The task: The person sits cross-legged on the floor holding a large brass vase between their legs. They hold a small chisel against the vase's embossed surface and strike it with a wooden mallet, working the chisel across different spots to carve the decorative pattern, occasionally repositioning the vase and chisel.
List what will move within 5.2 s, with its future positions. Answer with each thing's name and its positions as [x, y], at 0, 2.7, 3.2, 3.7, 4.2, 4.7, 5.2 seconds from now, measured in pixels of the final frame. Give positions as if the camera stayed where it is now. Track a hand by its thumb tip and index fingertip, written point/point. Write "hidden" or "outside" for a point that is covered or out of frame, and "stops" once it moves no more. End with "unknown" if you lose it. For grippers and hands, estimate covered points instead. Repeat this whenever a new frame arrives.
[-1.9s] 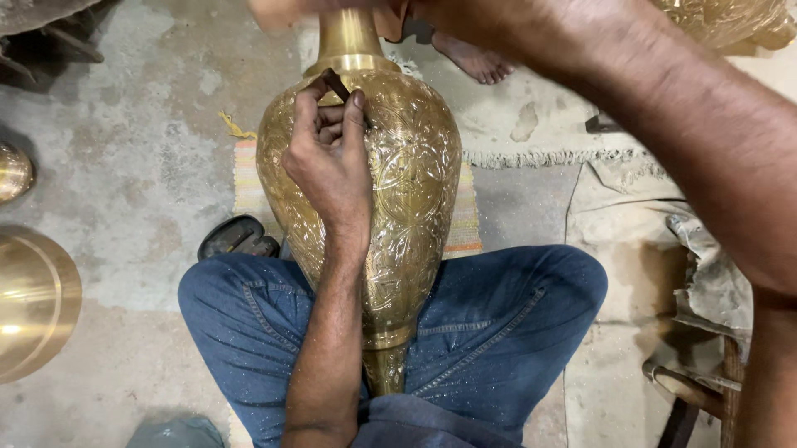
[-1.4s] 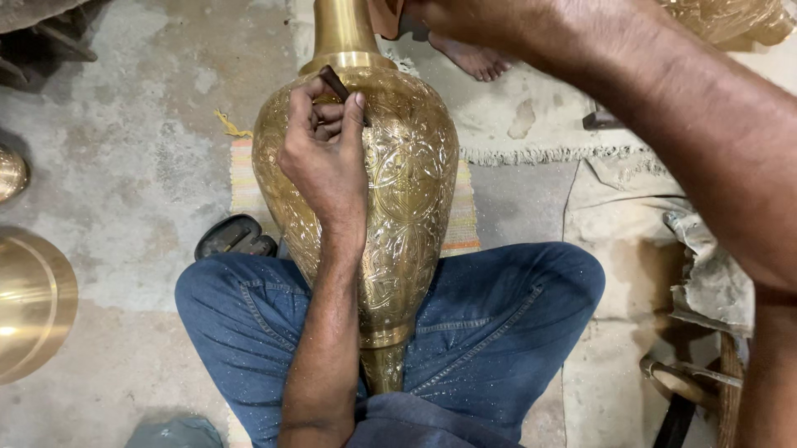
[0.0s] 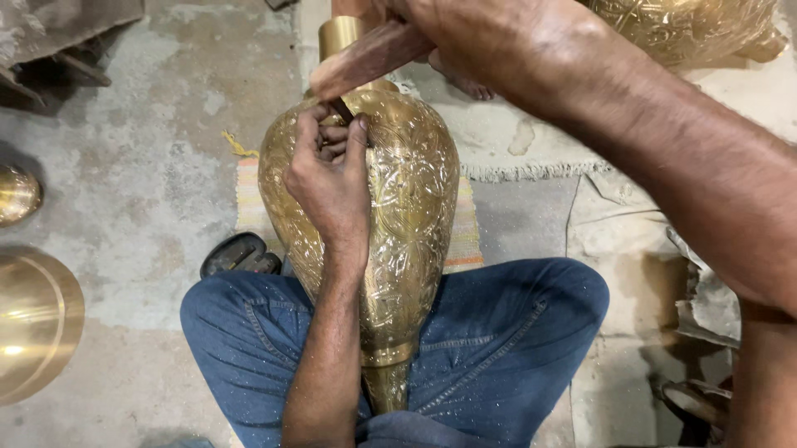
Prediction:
wooden stick mallet: [413, 36] hidden [411, 41] [407, 41] [404, 40] [393, 30] [412, 41]

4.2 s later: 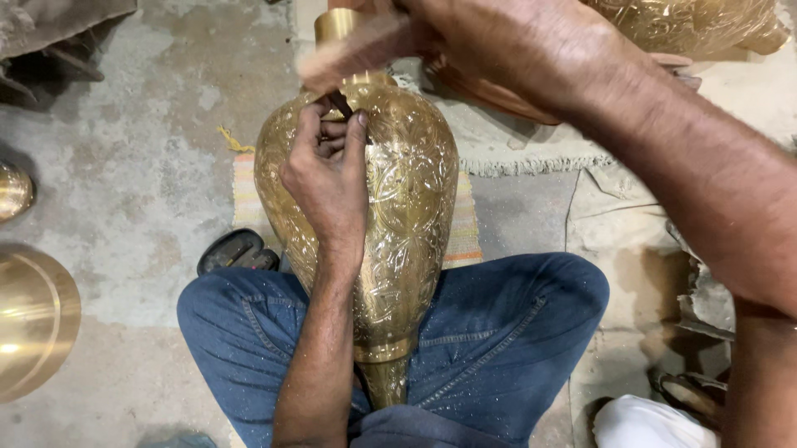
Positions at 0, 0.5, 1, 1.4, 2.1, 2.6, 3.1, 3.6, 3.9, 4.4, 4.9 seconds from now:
wooden stick mallet: [405, 32] [393, 22] [412, 34] [417, 37] [400, 29] [404, 33] [425, 49] [420, 26] [430, 44] stops
right hand: [429, 61]/[420, 35] [421, 53]/[432, 31] [426, 42]/[434, 36] [427, 37]/[438, 16] [434, 45]/[436, 38] [430, 45]/[436, 34] [428, 63]/[437, 53] [429, 50]/[441, 40] [431, 57]/[442, 42] [435, 68]/[443, 50] [431, 57]/[430, 45]

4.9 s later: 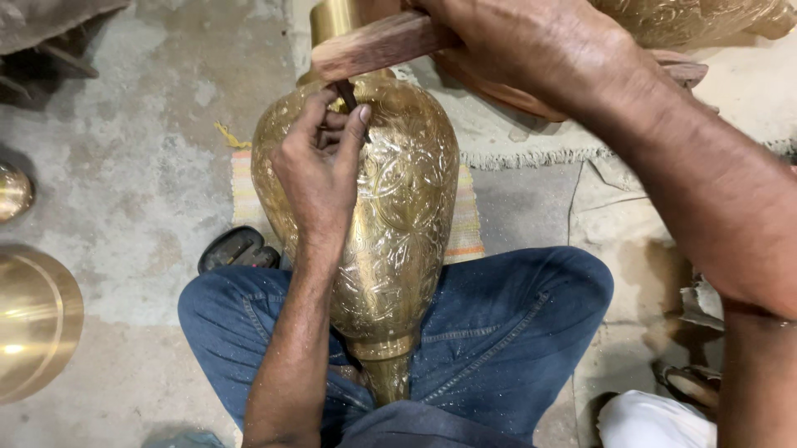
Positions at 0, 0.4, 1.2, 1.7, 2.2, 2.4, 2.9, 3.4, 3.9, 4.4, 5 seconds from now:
wooden stick mallet: [427, 31] [429, 44] [425, 38] [429, 39] [430, 40] [428, 50] [429, 47] [404, 20] [440, 60] [445, 49] [478, 23]
left hand: [360, 114]/[343, 93] [361, 113]/[346, 96] [361, 114]/[348, 96] [361, 113]/[346, 95] [360, 114]/[347, 93] [362, 114]/[347, 93] [360, 116]/[348, 98] [363, 117]/[349, 95] [365, 120]/[353, 108] [366, 121]/[353, 97] [366, 120]/[351, 92]
right hand: [431, 46]/[429, 34] [437, 52]/[438, 36] [430, 51]/[436, 37] [439, 59]/[428, 31] [436, 46]/[438, 41] [433, 53]/[427, 32] [431, 36]/[433, 32] [435, 42]/[429, 24] [448, 60]/[431, 17] [457, 51]/[453, 44] [466, 38]/[469, 20]

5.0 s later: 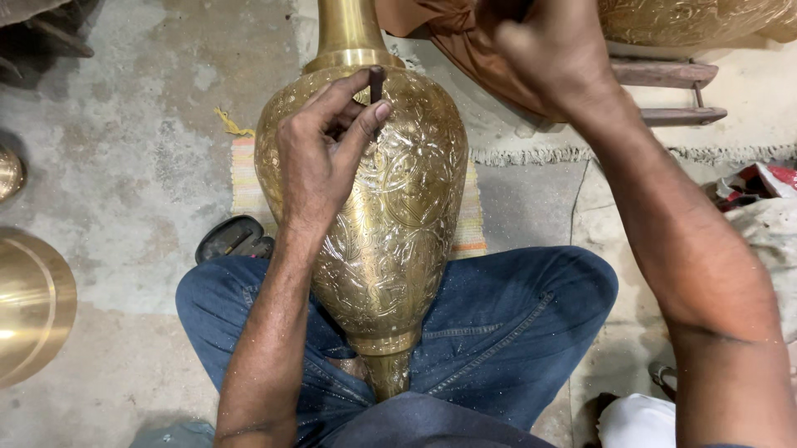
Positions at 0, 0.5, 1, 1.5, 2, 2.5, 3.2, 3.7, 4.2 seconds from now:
large engraved brass vase: [367, 194] [367, 194] [367, 194] [359, 185] [354, 180] [367, 189] [369, 193] [380, 199] [386, 199]
small metal chisel: [376, 96] [378, 95] [379, 92] [182, 111] [218, 121] [248, 133] [324, 143] [399, 153] [424, 155]
wooden stick mallet: [501, 12] [496, 14] [472, 37] [475, 57] [455, 71] [495, 113] [487, 136] [505, 119] [502, 128]
left hand: [381, 111]/[365, 81] [382, 111]/[367, 81] [384, 111]/[373, 76] [183, 104]/[166, 90] [208, 115]/[201, 100] [241, 118]/[253, 110] [263, 123]/[283, 113] [391, 167]/[388, 145] [421, 173]/[425, 143]
right hand: [487, 27]/[492, 9] [489, 53]/[485, 28] [477, 77]/[470, 37] [449, 94]/[467, 48] [426, 102]/[437, 82] [461, 104]/[468, 106] [457, 107]/[455, 123] [478, 144]/[505, 111] [502, 148]/[518, 115]

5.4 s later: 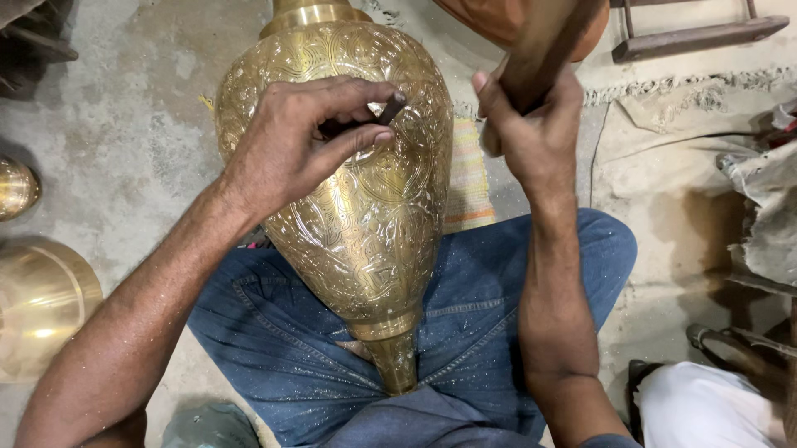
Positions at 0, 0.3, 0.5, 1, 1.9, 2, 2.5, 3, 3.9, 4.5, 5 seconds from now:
wooden stick mallet: [536, 62] [464, 102] [461, 103] [451, 104] [505, 68] [461, 99] [478, 85] [463, 89] [464, 96] [468, 83] [468, 85]
right hand: [483, 93]/[498, 88] [481, 99]/[490, 85] [471, 99]/[484, 86] [460, 110]/[464, 86] [467, 100]/[479, 89] [474, 100]/[482, 80] [463, 98]/[483, 77] [460, 104]/[470, 64] [469, 90]/[472, 65] [450, 83]/[471, 54] [447, 76]/[464, 59]

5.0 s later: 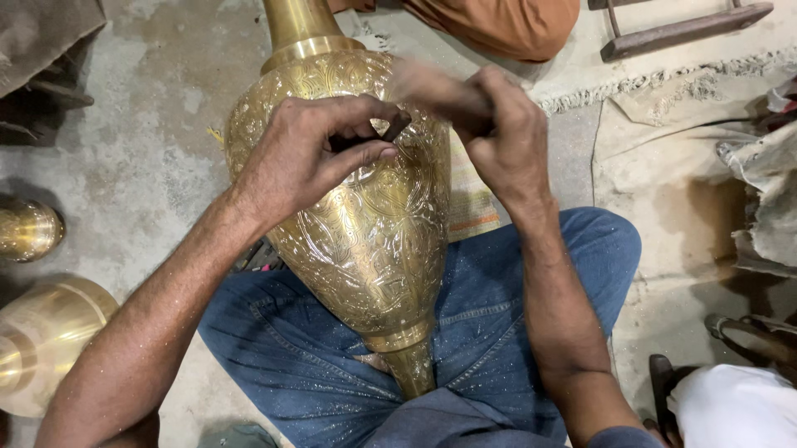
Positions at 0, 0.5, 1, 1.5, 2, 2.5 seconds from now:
wooden stick mallet: [463, 103] [477, 87] [452, 111] [463, 107] [488, 83] [455, 112]

